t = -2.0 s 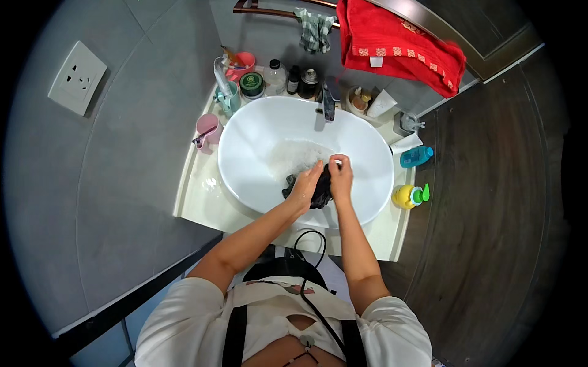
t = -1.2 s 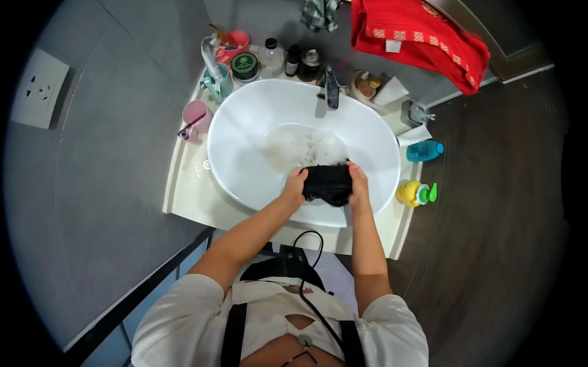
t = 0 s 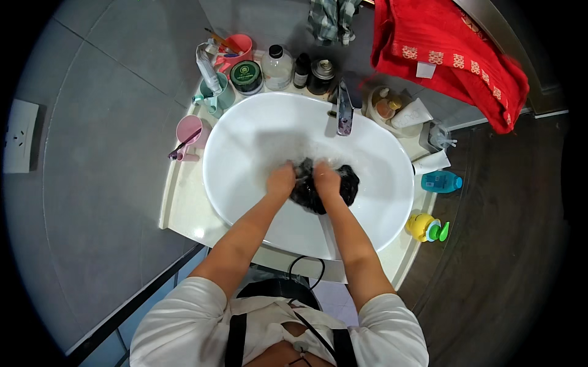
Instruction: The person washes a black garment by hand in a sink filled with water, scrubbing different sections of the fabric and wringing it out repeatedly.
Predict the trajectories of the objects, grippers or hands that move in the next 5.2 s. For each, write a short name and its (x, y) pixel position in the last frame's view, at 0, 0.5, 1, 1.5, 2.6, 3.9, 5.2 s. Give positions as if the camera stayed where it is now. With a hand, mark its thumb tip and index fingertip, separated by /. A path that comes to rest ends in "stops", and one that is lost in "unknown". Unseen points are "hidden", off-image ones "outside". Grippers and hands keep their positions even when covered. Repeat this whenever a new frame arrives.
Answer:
black garment: (312, 191) (310, 179) (309, 192) (310, 205) (298, 195) (299, 199) (315, 190)
left hand: (293, 170)/(288, 169) (287, 150)/(290, 159) (307, 160)/(319, 170) (307, 175)/(316, 187) (281, 163)/(277, 162) (298, 158)/(309, 173) (292, 170)/(300, 169)
right hand: (317, 167)/(319, 164) (322, 159)/(326, 158) (319, 165)/(324, 157) (325, 172)/(327, 170) (298, 172)/(303, 166) (311, 171)/(318, 166) (338, 173)/(337, 171)

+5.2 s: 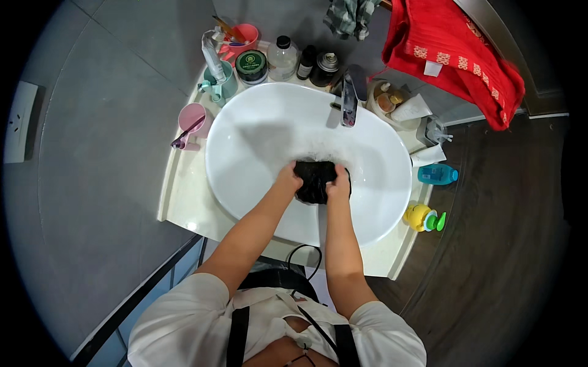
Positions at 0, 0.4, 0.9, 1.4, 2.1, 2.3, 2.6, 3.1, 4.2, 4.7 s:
black garment: (315, 181) (307, 175) (300, 164) (294, 173) (312, 184) (319, 193) (323, 195) (325, 199) (321, 194) (315, 186)
left hand: (293, 160)/(301, 159) (284, 145)/(283, 149) (279, 135)/(286, 140) (299, 146)/(309, 154) (282, 150)/(293, 159) (296, 174)/(298, 170) (302, 185)/(307, 171) (309, 188)/(310, 193) (295, 165)/(293, 163) (290, 152)/(292, 152)
right hand: (338, 164)/(337, 162) (306, 150)/(311, 142) (300, 157)/(301, 148) (303, 159)/(306, 157) (343, 170)/(343, 166) (349, 185)/(347, 178) (349, 191)/(349, 180) (354, 194)/(349, 178) (348, 190)/(339, 182) (350, 175)/(341, 178)

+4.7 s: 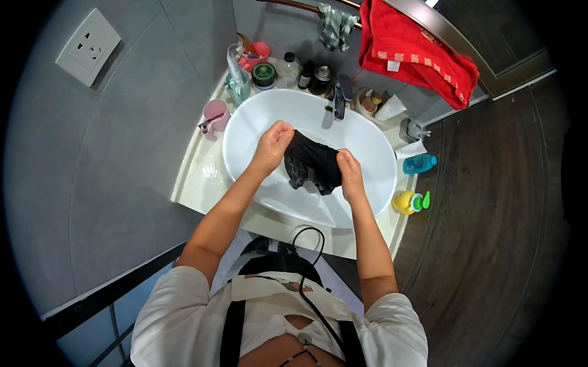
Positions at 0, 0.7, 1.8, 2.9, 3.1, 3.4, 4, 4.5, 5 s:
black garment: (312, 162) (315, 182) (285, 178) (304, 177) (303, 169) (303, 172) (303, 161) (293, 156) (335, 189)
left hand: (293, 134)/(294, 135) (297, 184)/(299, 179) (279, 150)/(285, 153) (300, 155)/(299, 150) (292, 149)/(293, 144) (292, 153)/(292, 148) (306, 143)/(313, 150) (306, 152)/(314, 160) (319, 164)/(333, 170)
right hand: (340, 154)/(333, 158) (327, 188)/(327, 184) (305, 164)/(291, 165) (320, 159)/(322, 156) (317, 151)/(318, 150) (316, 152)/(318, 151) (311, 143)/(315, 141) (310, 156)/(311, 155) (339, 162)/(340, 163)

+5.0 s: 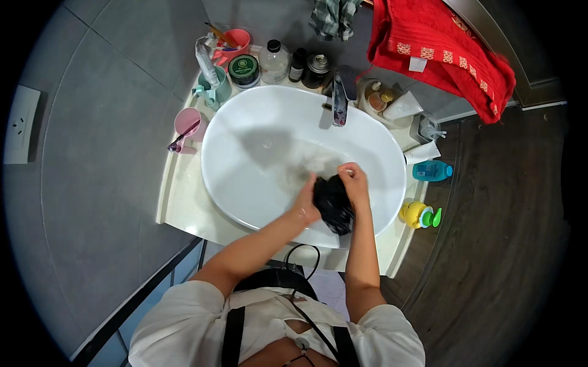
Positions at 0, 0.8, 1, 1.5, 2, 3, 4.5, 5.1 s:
black garment: (334, 202) (302, 175) (305, 174) (302, 174) (296, 176) (295, 169) (303, 165) (313, 173)
left hand: (315, 173)/(332, 180) (271, 162)/(270, 163) (272, 165)/(272, 168) (273, 158)/(272, 160) (290, 148)/(298, 156) (266, 154)/(265, 157) (293, 150)/(303, 158) (306, 152)/(322, 160)
right hand: (338, 170)/(340, 170) (289, 158)/(291, 153) (296, 150)/(296, 147) (301, 154)/(305, 149) (294, 153)/(300, 151) (295, 143)/(299, 136) (296, 160)/(302, 153) (328, 174)/(312, 165)

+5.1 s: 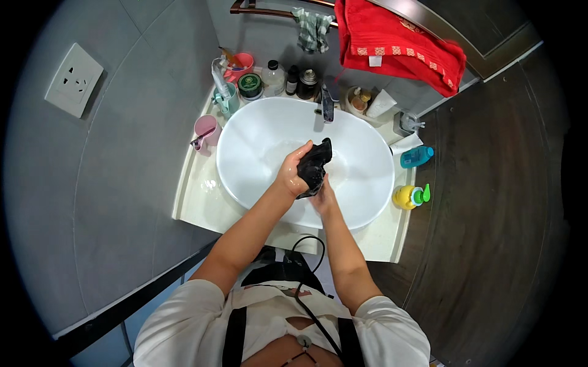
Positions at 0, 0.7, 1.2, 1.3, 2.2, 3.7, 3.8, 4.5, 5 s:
black garment: (314, 166) (314, 163) (285, 166) (300, 164) (285, 157) (309, 169) (310, 170) (295, 170) (285, 155)
left hand: (306, 142)/(320, 147) (279, 159)/(282, 162) (292, 149)/(299, 151) (294, 146)/(304, 147) (286, 149)/(296, 148) (301, 174)/(301, 158) (299, 173)/(299, 158) (277, 154)/(288, 161) (289, 135)/(298, 142)
right hand: (328, 171)/(314, 166) (331, 156)/(338, 147) (281, 180)/(297, 162) (300, 164)/(314, 149) (285, 153)/(291, 150) (315, 176)/(321, 155) (316, 175)/(322, 153) (292, 176)/(300, 160) (279, 163)/(296, 151)

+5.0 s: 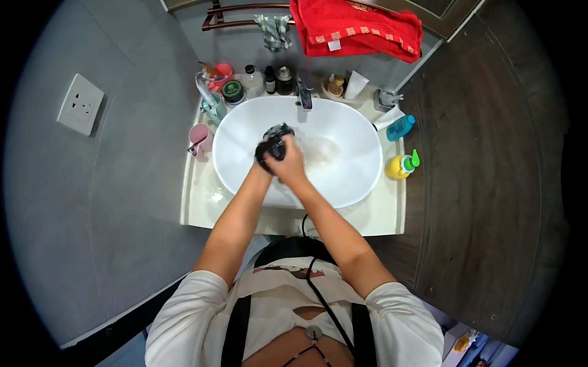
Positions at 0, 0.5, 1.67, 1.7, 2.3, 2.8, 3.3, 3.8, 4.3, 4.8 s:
black garment: (273, 146) (283, 131) (292, 126) (292, 125) (279, 133) (266, 132) (281, 129) (300, 167) (305, 161) (303, 154)
left hand: (274, 127)/(283, 132) (272, 106)/(288, 114) (263, 112)/(285, 112) (259, 116)/(281, 115) (261, 116)/(275, 115) (265, 110)/(275, 118) (282, 110)/(289, 118) (258, 144)/(263, 152) (300, 180)/(297, 161) (291, 167)/(289, 154)
right hand: (268, 153)/(282, 140) (285, 122)/(292, 115) (326, 109)/(309, 106) (324, 105)/(309, 104) (281, 128)/(296, 106) (266, 127)/(276, 121) (278, 117)/(288, 114) (338, 154)/(338, 155) (314, 174)/(314, 158) (310, 165)/(311, 147)

